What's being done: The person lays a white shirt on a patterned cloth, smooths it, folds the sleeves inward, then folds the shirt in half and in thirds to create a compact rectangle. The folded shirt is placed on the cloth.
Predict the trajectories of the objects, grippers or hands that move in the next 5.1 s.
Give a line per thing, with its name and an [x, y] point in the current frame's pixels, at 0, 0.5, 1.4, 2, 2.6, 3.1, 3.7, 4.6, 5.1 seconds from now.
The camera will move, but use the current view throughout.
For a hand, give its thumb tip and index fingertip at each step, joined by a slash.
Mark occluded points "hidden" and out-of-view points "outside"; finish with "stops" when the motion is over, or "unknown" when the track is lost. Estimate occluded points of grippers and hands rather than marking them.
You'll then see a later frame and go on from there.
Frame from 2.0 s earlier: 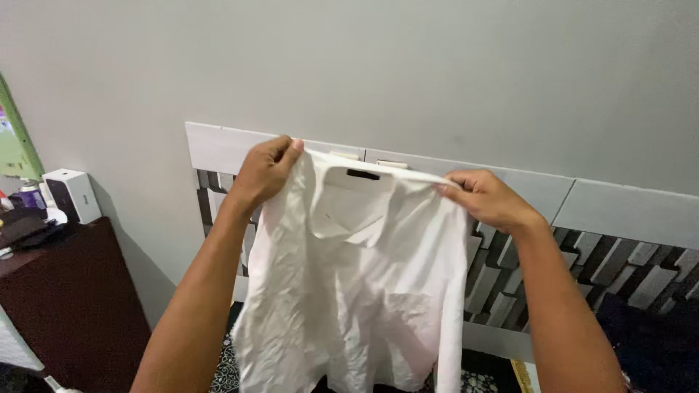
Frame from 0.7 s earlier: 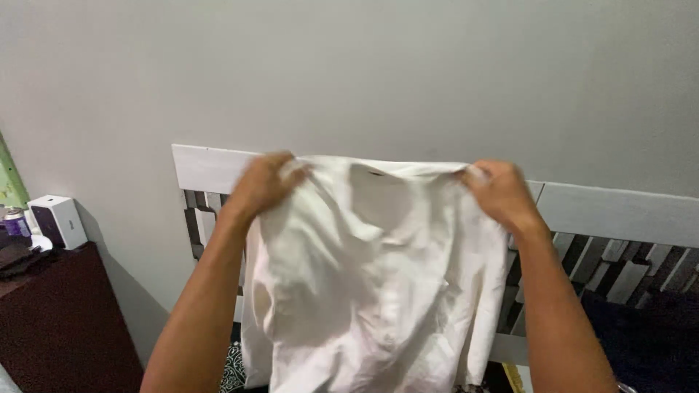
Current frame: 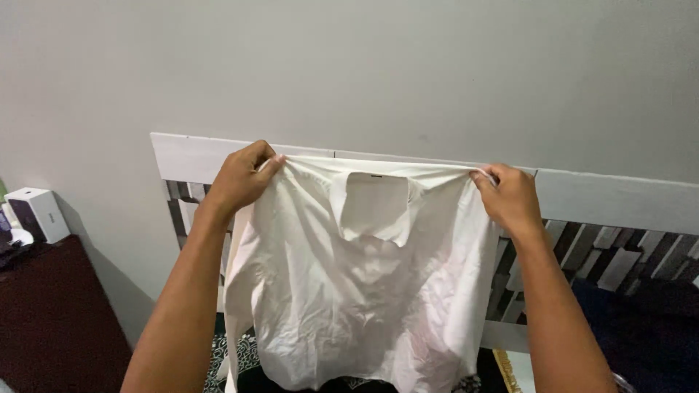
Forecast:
white long-sleeved shirt: [366, 286] [407, 323] outside outside outside outside outside outside outside
left hand: [280, 166]/[276, 166] [363, 262]/[363, 271] outside outside outside outside outside outside outside
right hand: [475, 184]/[474, 182] [535, 217]/[535, 213] [336, 294]/[333, 287] [304, 360]/[304, 347] outside outside outside outside outside

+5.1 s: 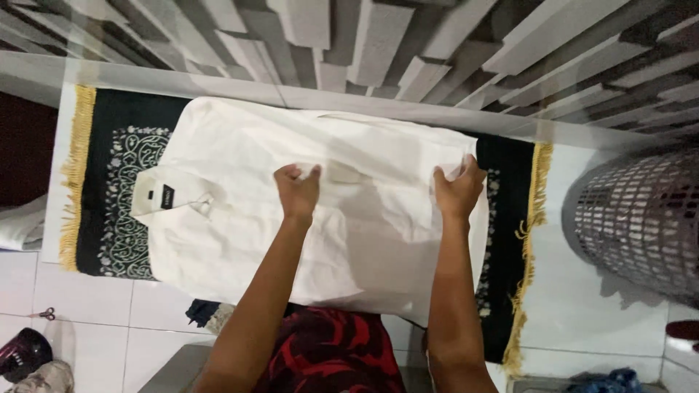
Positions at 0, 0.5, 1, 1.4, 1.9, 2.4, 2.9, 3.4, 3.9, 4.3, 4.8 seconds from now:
white long-sleeved shirt: [322, 205] [316, 217] [311, 215] [308, 224] [316, 221] [324, 217] [338, 220] [340, 210] [332, 205] [309, 205] [295, 204]
left hand: [317, 169]/[294, 168] [252, 160]/[242, 165] [235, 119]/[218, 133] [185, 141]/[175, 128] [197, 140]/[187, 127] [197, 142]/[189, 135] [192, 157]/[192, 160] [181, 160]/[178, 172] [155, 177]/[145, 176] [192, 210]/[181, 190] [191, 202]/[174, 186]
right hand: [435, 171]/[466, 156] [444, 157]/[466, 138] [467, 145]/[466, 139] [460, 150]/[468, 142] [465, 162]/[484, 148] [478, 171]/[484, 158] [501, 190]/[504, 190] [500, 195]/[513, 184] [498, 201]/[509, 189] [263, 220]/[250, 209] [202, 214]/[195, 205]

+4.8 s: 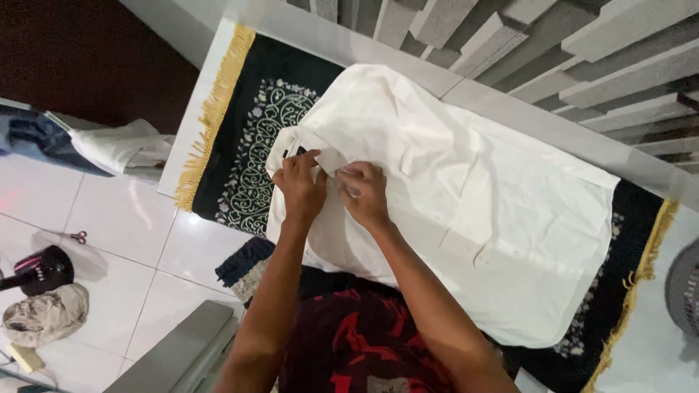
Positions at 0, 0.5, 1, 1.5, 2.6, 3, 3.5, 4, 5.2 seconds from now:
white long-sleeved shirt: [439, 205] [443, 210] [445, 216] [462, 221] [437, 211] [453, 213] [455, 219] stops
left hand: [324, 171]/[318, 152] [331, 172]/[330, 156] [346, 189]/[338, 154] [349, 196]/[326, 165] [256, 228]/[252, 236] [288, 235]/[284, 243] [282, 237]/[278, 247] [285, 231]/[279, 237] [390, 238]/[388, 208]
right hand: [337, 187]/[335, 177] [348, 214]/[347, 190] [406, 268]/[412, 246] [575, 327]/[603, 326] [532, 331]/[536, 331] [539, 336]/[549, 332] [543, 341]/[554, 348] [542, 344]/[553, 353] [460, 257]/[511, 253]

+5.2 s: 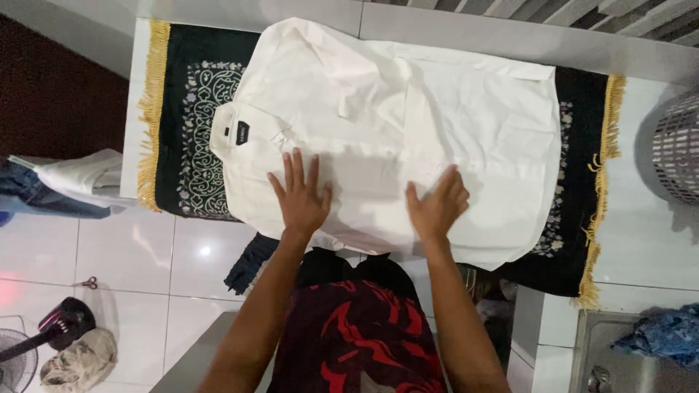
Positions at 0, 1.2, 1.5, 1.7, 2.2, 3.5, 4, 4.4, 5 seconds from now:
white long-sleeved shirt: [391, 147] [394, 148] [399, 151] [397, 152] [392, 157] [395, 124] [390, 108] [385, 113] [383, 122]
left hand: [329, 186]/[315, 157] [251, 199]/[211, 189] [272, 227]/[269, 227] [273, 232]/[273, 226] [240, 246]/[247, 238] [286, 201]/[276, 193] [314, 106]/[291, 100] [316, 142]/[306, 143] [263, 105]/[241, 86]
right hand: [409, 187]/[452, 166] [553, 225]/[571, 214] [527, 252]/[544, 261] [513, 250]/[530, 256] [550, 251]/[542, 257] [517, 141]/[523, 138] [526, 113]/[538, 99] [520, 120]/[521, 112] [519, 134]/[522, 127]

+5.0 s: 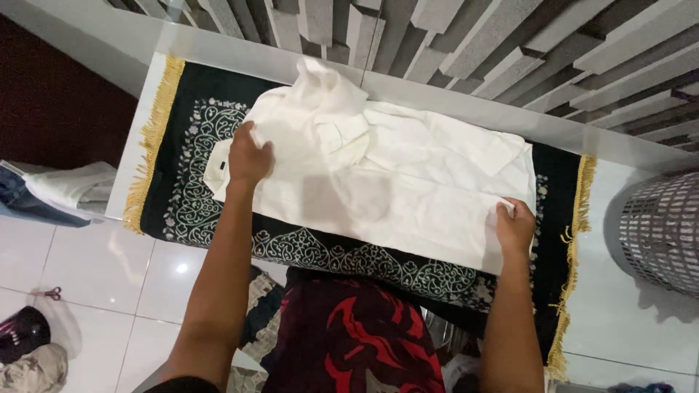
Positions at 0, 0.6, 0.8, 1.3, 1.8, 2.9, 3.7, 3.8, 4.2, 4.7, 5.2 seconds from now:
white long-sleeved shirt: [377, 177] [379, 172] [377, 172] [387, 166] [397, 162] [394, 165] [389, 172] [387, 171] [397, 167] [399, 164] [401, 163]
left hand: [269, 145]/[252, 125] [266, 139]/[266, 137] [265, 136]/[262, 132] [271, 138]/[246, 118] [350, 201]/[346, 170] [307, 171]/[277, 148] [305, 180]/[272, 155] [316, 184]/[304, 161] [312, 184]/[291, 151] [284, 147]/[275, 134] [287, 138]/[280, 131]
right hand: [498, 206]/[502, 200] [506, 197]/[509, 194] [511, 194]/[514, 192] [519, 200]/[526, 196] [417, 214]/[418, 195] [510, 201]/[529, 190] [361, 160]/[362, 153] [338, 185]/[329, 172] [464, 203]/[474, 179] [512, 188]/[523, 188] [528, 186]/[534, 184]

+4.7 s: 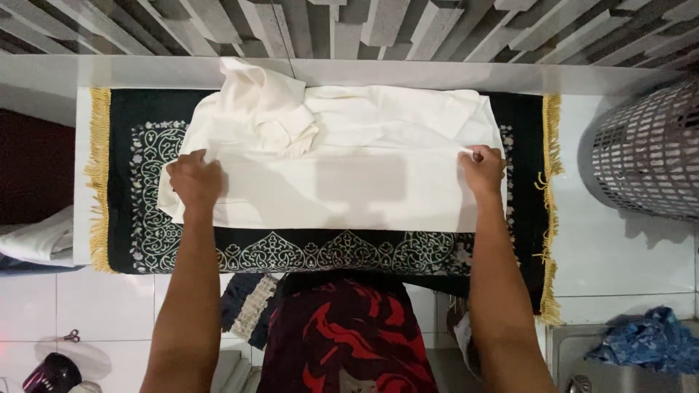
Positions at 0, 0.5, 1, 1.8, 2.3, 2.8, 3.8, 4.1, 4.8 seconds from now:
white long-sleeved shirt: [341, 156] [339, 156] [344, 146] [330, 159] [327, 176] [332, 171] [334, 167] [328, 168] [314, 170]
left hand: [217, 165]/[204, 154] [214, 156]/[204, 151] [329, 203]/[325, 172] [168, 220]/[135, 219] [291, 215]/[282, 193] [224, 216]/[205, 188] [252, 185]/[225, 167] [250, 218]/[225, 191] [231, 229]/[206, 211]
right hand: [458, 156]/[469, 152] [470, 151]/[475, 148] [346, 201]/[344, 180] [461, 197]/[468, 177] [320, 217]/[311, 197] [451, 197]/[466, 174] [419, 169]/[427, 155] [397, 207]/[403, 182] [267, 126]/[285, 131]

